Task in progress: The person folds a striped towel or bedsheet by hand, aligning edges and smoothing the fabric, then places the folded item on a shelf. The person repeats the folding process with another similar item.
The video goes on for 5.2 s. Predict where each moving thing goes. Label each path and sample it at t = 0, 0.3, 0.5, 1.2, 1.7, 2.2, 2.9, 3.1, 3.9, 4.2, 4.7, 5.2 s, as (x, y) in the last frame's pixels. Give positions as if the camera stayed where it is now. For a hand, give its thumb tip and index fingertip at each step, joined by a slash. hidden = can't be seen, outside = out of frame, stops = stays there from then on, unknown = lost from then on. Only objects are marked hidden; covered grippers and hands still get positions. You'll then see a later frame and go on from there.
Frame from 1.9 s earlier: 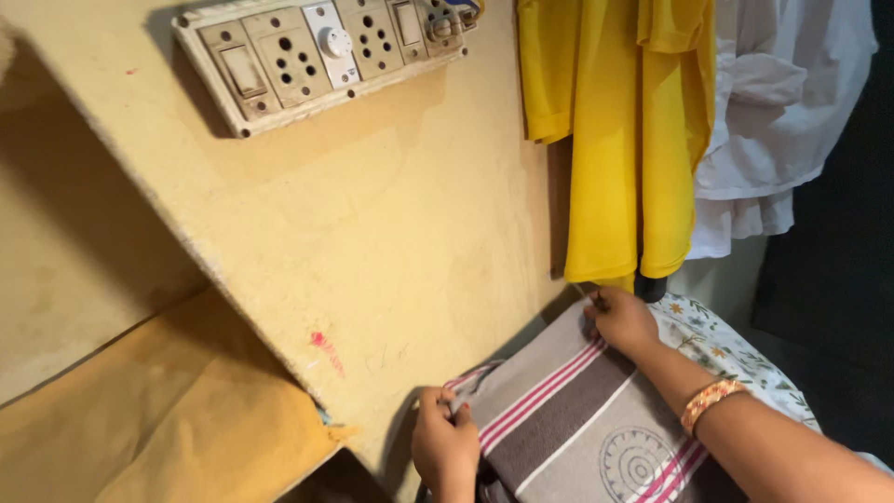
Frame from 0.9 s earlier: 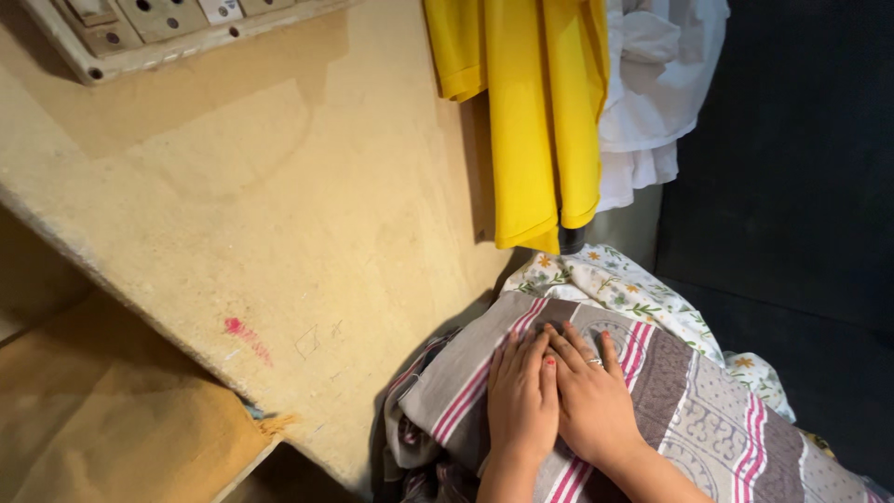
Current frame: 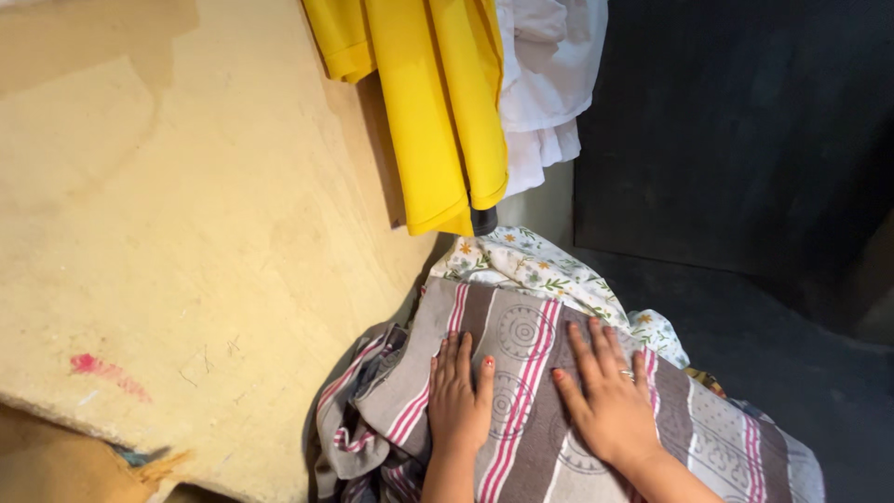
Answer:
grey and brown cloth with pink stripes: (615, 426) (613, 423) (625, 422) (630, 437) (636, 445) (613, 440) (621, 457) (621, 453) (606, 449) (617, 455) (615, 451) (635, 448)
left hand: (488, 362)/(463, 334) (481, 353)/(459, 332) (559, 385)/(529, 346) (569, 391)/(538, 344) (559, 400)/(534, 343) (683, 410)/(693, 403) (677, 412)/(665, 379) (674, 414)/(662, 386) (654, 393)/(640, 380) (707, 427)/(655, 408) (695, 372)/(689, 340) (661, 411)/(598, 377)
right hand: (560, 378)/(577, 329) (597, 401)/(619, 351) (569, 431)/(573, 377) (711, 421)/(725, 415) (741, 437)/(754, 430) (762, 470)/(756, 446) (782, 475)/(772, 462) (771, 467)/(764, 464) (769, 478)/(767, 478) (767, 476)/(782, 494) (744, 450)/(747, 440) (727, 433)/(724, 422)

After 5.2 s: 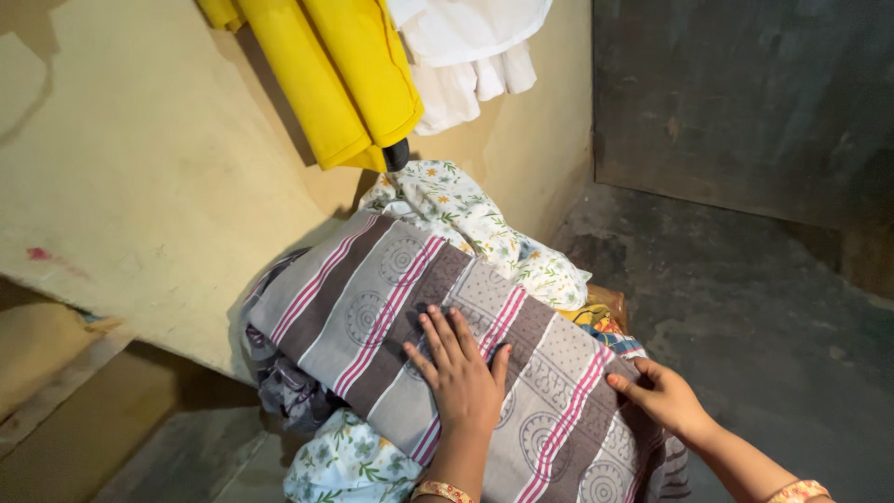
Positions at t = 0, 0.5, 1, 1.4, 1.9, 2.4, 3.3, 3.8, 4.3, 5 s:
grey and brown cloth with pink stripes: (503, 377) (501, 379) (517, 397) (523, 391) (532, 384) (526, 396) (537, 391) (610, 423) outside outside
left hand: (507, 346)/(451, 309) (504, 384)/(479, 323) (529, 450)/(500, 377) (544, 495)/(513, 432) (580, 502)/(555, 484) outside outside outside outside outside
right hand: (616, 379)/(628, 371) (629, 397)/(640, 387) (661, 424)/(659, 421) (699, 429)/(699, 434) (698, 456)/(693, 433) outside/(641, 490) (658, 487)/(645, 446) (702, 469)/(664, 430) (868, 476)/(819, 419) outside

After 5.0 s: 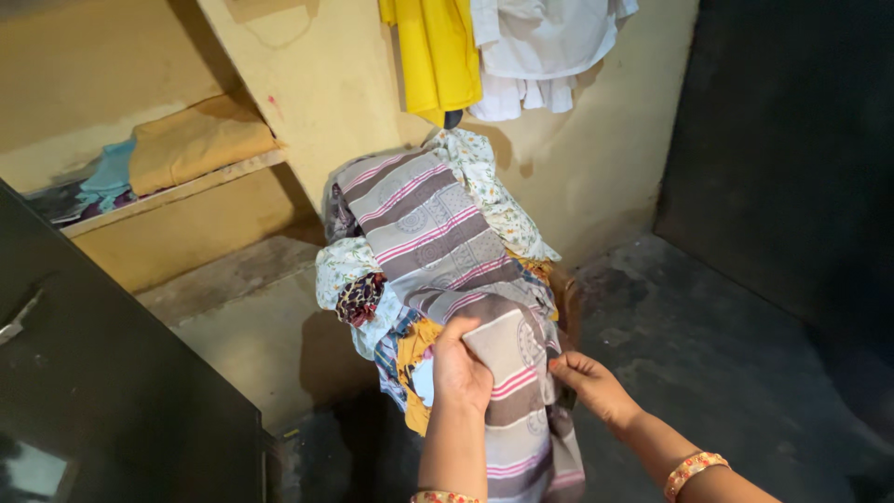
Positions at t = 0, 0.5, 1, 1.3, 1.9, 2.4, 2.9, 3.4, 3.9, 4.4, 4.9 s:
grey and brown cloth with pink stripes: (482, 307) (494, 310) (476, 300) (480, 307) (465, 313) (474, 301) (468, 309) (471, 325) (467, 327) (471, 330) (465, 326)
left hand: (471, 318)/(481, 307) (499, 339)/(495, 333) (495, 315)/(493, 310) (465, 331)/(458, 326) (557, 352)/(554, 336) (463, 340)/(470, 342) (536, 366)/(522, 328) (550, 391)/(547, 368) (553, 404)/(552, 404) (561, 411)/(558, 413) (569, 402)/(549, 371)
right hand: (552, 362)/(546, 370) (576, 348)/(578, 338) (565, 394)/(598, 339) (629, 368)/(628, 339) (614, 343)/(604, 315) (631, 340)/(600, 352) (593, 354)/(579, 338) (603, 340)/(585, 342) (577, 370)/(556, 375) (586, 360)/(571, 362) (573, 397)/(564, 386)

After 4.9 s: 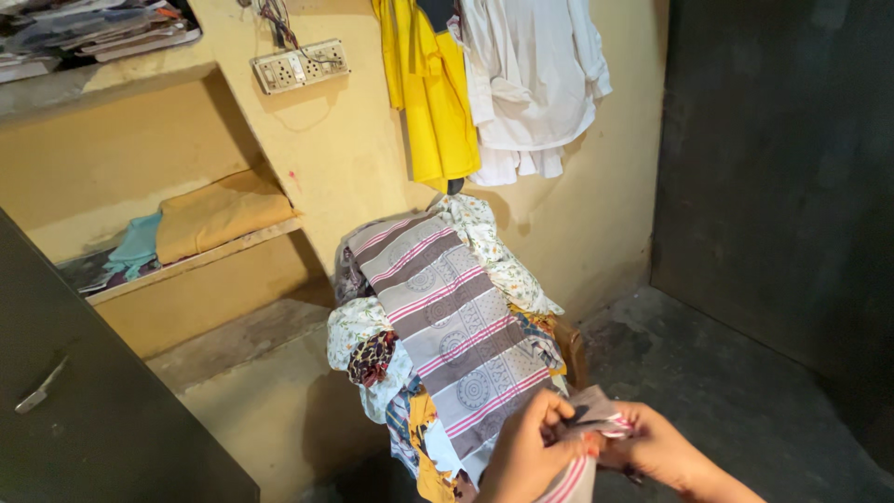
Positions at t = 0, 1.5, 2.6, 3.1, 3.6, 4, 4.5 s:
grey and brown cloth with pink stripes: (482, 377) (526, 388) (537, 428) (524, 424) (513, 403) (493, 381) (462, 335)
left hand: (589, 447)/(566, 417) (533, 437)/(517, 390) outside outside outside/(603, 488) (545, 450)/(529, 438) (441, 368)/(440, 355)
right hand: (591, 445)/(582, 435) (683, 404)/(663, 393) (722, 494)/(704, 470) (725, 451)/(676, 473) (647, 431)/(651, 423) (616, 395)/(620, 397) (552, 344)/(552, 344)

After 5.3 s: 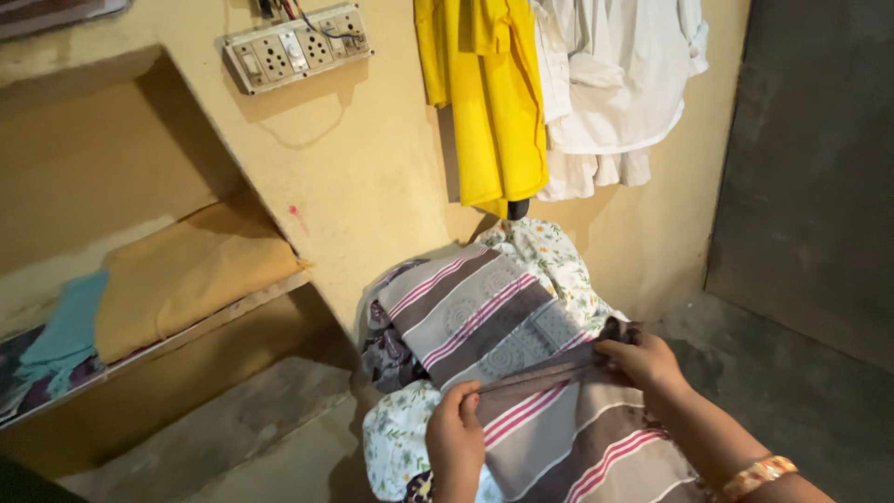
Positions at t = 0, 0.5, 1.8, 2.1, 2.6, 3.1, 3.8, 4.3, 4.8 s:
grey and brown cloth with pink stripes: (552, 398) (528, 372) (542, 376) (542, 377) (534, 388) (523, 376) (523, 371) (526, 359) (540, 383)
left hand: (472, 396)/(473, 385) (443, 377)/(443, 369) (516, 412)/(515, 370) (510, 409)/(509, 368) (533, 415)/(547, 380) (513, 364)/(511, 328) (496, 307)/(492, 288) (422, 296)/(402, 307) (490, 326)/(494, 310)
right hand: (601, 346)/(603, 349) (553, 326)/(554, 332) (533, 405)/(553, 368) (533, 427)/(555, 393) (541, 422)/(566, 389) (527, 390)/(555, 362) (521, 366)/(554, 338) (490, 374)/(534, 331) (555, 384)/(580, 356)

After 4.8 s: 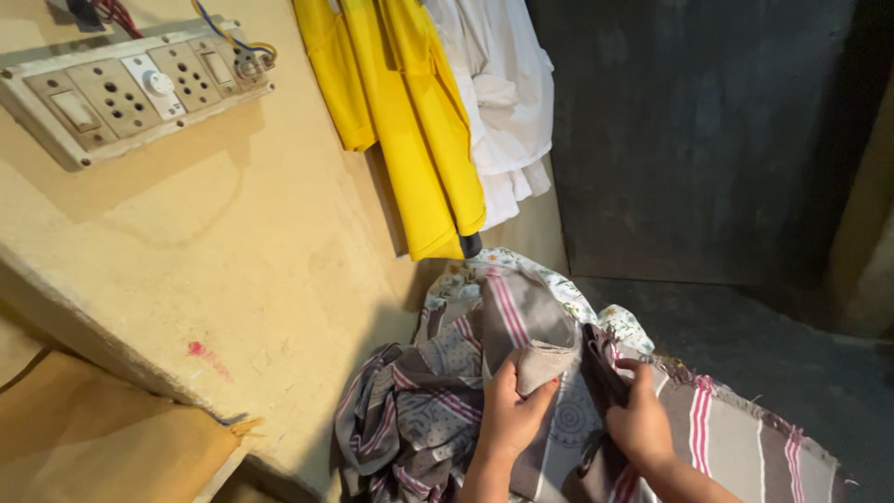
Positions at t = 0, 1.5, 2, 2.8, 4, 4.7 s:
grey and brown cloth with pink stripes: (629, 412) (578, 381) (628, 391) (569, 386) (560, 386) (581, 402)
left hand: (554, 378)/(546, 356) (381, 297)/(365, 271) (458, 300)/(450, 296) (490, 340)/(496, 331) (631, 462)/(631, 442) (524, 348)/(492, 313)
right hand: (619, 407)/(623, 363) (696, 281)/(692, 290) (798, 291)/(771, 296) (596, 342)/(577, 340) (658, 352)/(622, 371) (664, 357)/(652, 369)

